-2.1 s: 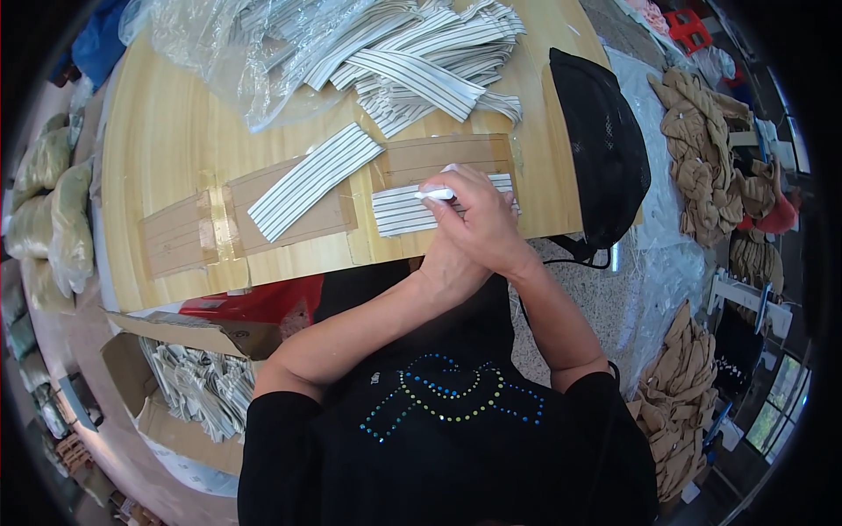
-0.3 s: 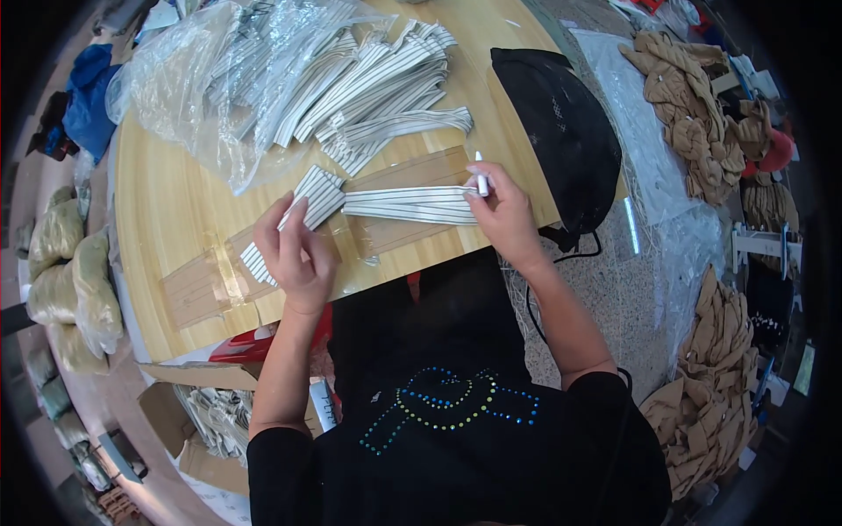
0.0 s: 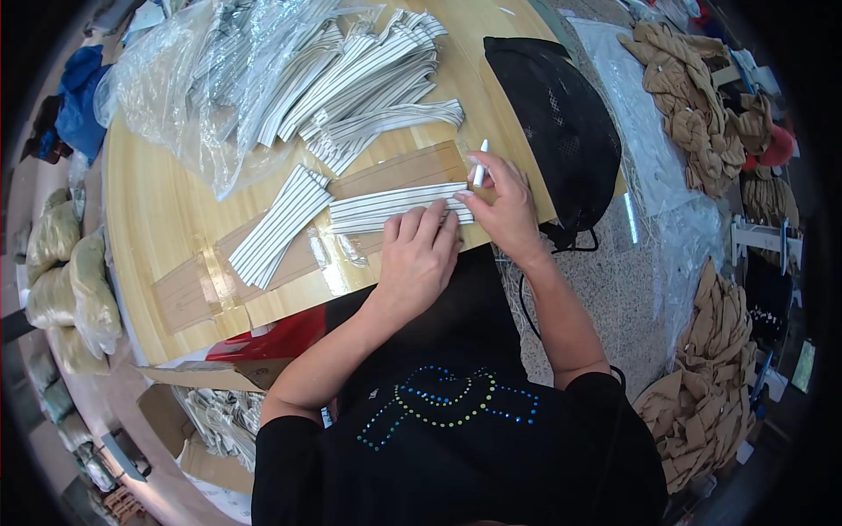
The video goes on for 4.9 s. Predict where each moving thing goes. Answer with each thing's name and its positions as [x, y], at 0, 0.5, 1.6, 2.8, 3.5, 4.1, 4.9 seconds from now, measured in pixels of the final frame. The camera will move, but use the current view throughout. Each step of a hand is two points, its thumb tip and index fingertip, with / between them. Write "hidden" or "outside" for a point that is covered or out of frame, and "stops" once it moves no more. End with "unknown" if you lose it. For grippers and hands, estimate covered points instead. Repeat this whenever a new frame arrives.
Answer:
white marking pen: [482, 163] [487, 159] [491, 169] [493, 188] [495, 205] [491, 192] [438, 202]
left hand: [452, 245]/[452, 215] [457, 255]/[452, 215] [462, 258]/[455, 214] [475, 264]/[472, 216] [470, 273]/[463, 218] [473, 274]/[468, 217] [481, 268]/[474, 223]
right hand: [462, 194]/[468, 157] [462, 195]/[476, 150] [469, 186]/[482, 158] [483, 191]/[483, 181] [483, 204]/[482, 187] [482, 197]/[480, 183] [435, 206]/[436, 195]

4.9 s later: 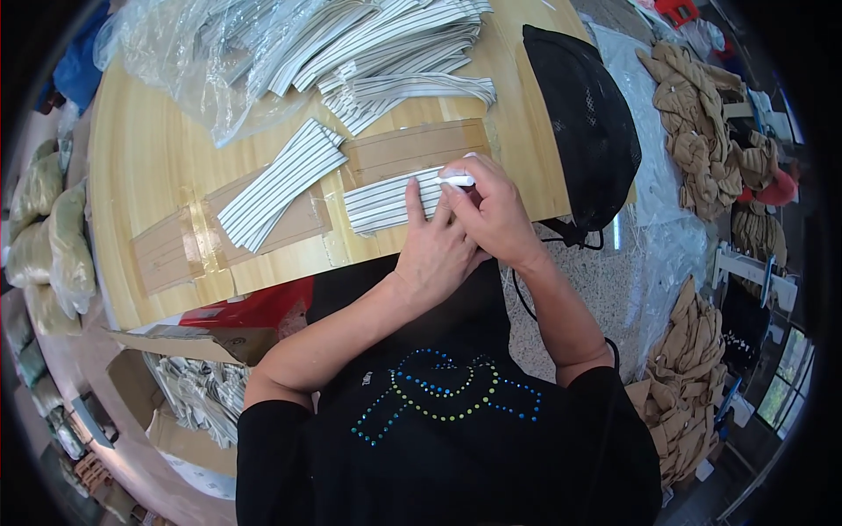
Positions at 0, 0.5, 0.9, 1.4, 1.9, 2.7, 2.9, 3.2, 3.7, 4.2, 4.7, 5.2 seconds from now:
white marking pen: [455, 180] [469, 170] [453, 173] [408, 186] [522, 76] [529, 143] [502, 154] [512, 151] [508, 170] [497, 174] [452, 176] [405, 181]
white striped fabric strip: [412, 197] [420, 195] [417, 197] [423, 195] [399, 195] [273, 182] stops
white striped fabric strip: [417, 87] [417, 87] [417, 87] [417, 87] [417, 87] [421, 189] [405, 194] [409, 197] [413, 195] stops
left hand: [484, 253]/[484, 206] [488, 251]/[488, 206] [486, 251]/[488, 208] [481, 235]/[490, 196] [425, 209]/[434, 192] [414, 266]/[445, 240] [469, 224]/[478, 187] [470, 227]/[473, 192] [471, 245]/[481, 197] [477, 246]/[486, 198] [475, 244]/[483, 209] [477, 225]/[492, 193]
right hand: [451, 184]/[454, 172] [455, 180]/[458, 167] [444, 185]/[448, 173] [404, 194]/[400, 181] [497, 80]/[509, 66] [494, 163]/[505, 140] [479, 174]/[488, 152] [483, 172]/[497, 149] [499, 174]/[499, 162] [487, 178]/[490, 167] [445, 185]/[448, 172] [418, 176]/[413, 164]

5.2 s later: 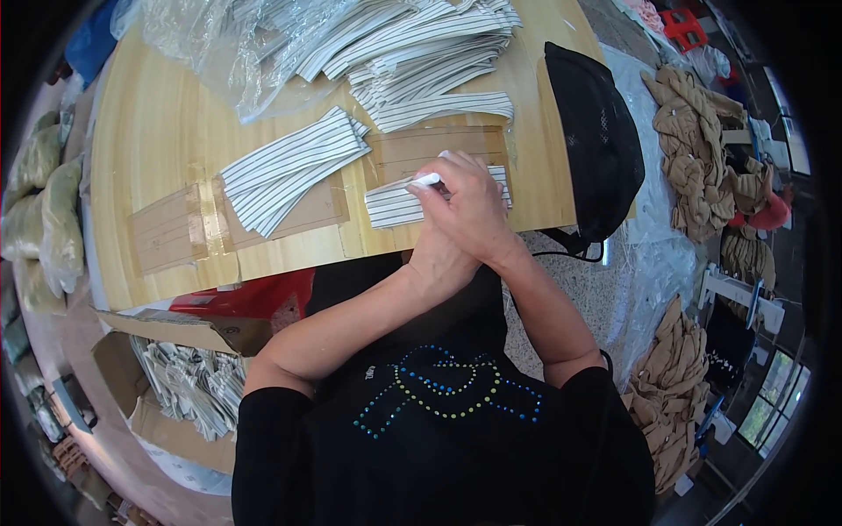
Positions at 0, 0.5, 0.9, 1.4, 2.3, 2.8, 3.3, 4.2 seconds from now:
white marking pen: [424, 180] [522, 92] [558, 162] [525, 162] [523, 180] [506, 180] [513, 182] [537, 170]
white striped fabric strip: [432, 197] [382, 160] [292, 167] stops
white striped fabric strip: [442, 105] [442, 106] [435, 179] [422, 194] stops
left hand: [486, 229]/[503, 200] [404, 188]/[414, 170] [296, 163]/[315, 133] [469, 221]/[480, 197] [480, 247]/[490, 202] stops
right hand: [437, 177]/[433, 164] [507, 100]/[509, 85] [521, 170]/[536, 155] [493, 180]/[508, 158] [514, 180]/[515, 164] [498, 182]/[502, 174] [505, 187]/[506, 177] [521, 170]/[520, 157]

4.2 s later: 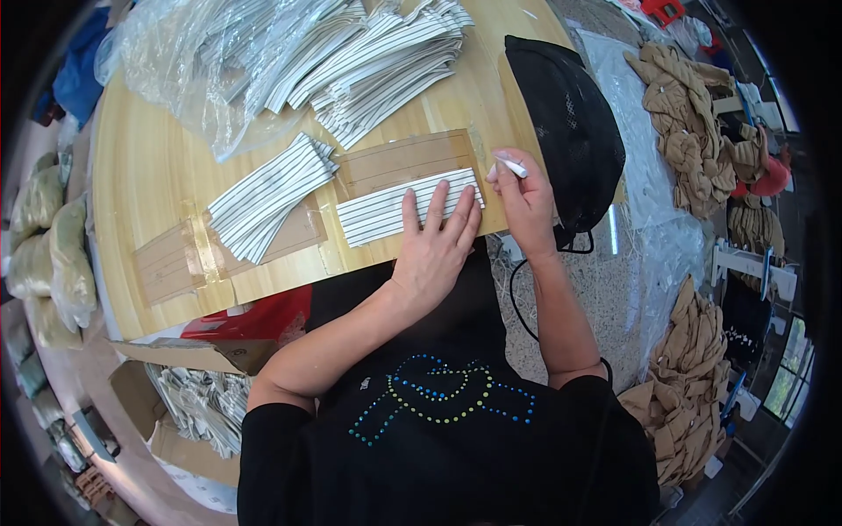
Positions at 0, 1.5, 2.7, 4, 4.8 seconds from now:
white marking pen: [510, 166] [485, 178] [399, 197] [423, 64] [488, 159]
white striped fabric strip: [408, 206] [402, 207] [414, 205] [251, 199] [247, 201]
white striped fabric strip: hidden hidden hidden [344, 78] [399, 199]
left hand: [465, 248]/[473, 206] [462, 251]/[471, 205] [464, 234]/[479, 197] [264, 195]/[272, 180] [461, 240]/[477, 200]
right hand: [494, 168]/[492, 155] [475, 183]/[476, 174] [396, 206]/[393, 193] [426, 79]/[413, 49] [468, 177]/[473, 151]

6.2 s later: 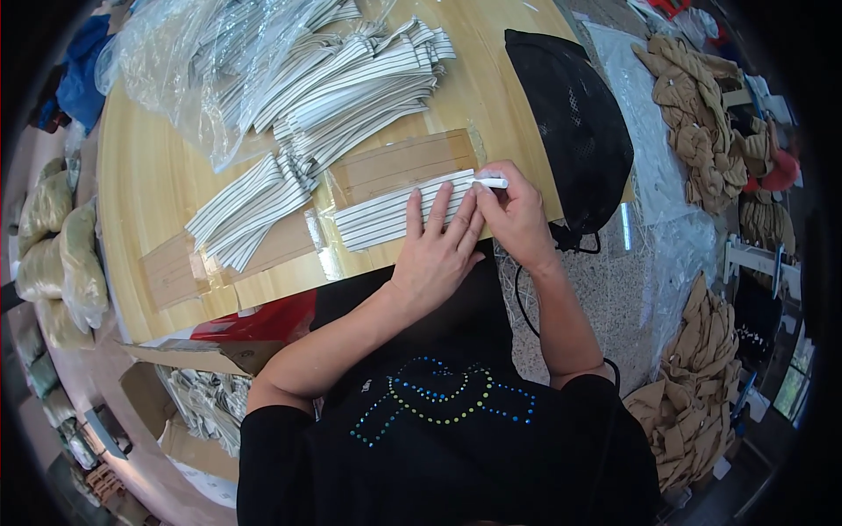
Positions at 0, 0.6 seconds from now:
white marking pen: [489, 183] [445, 190]
right hand: [481, 186]/[480, 176] [439, 194]/[443, 184]

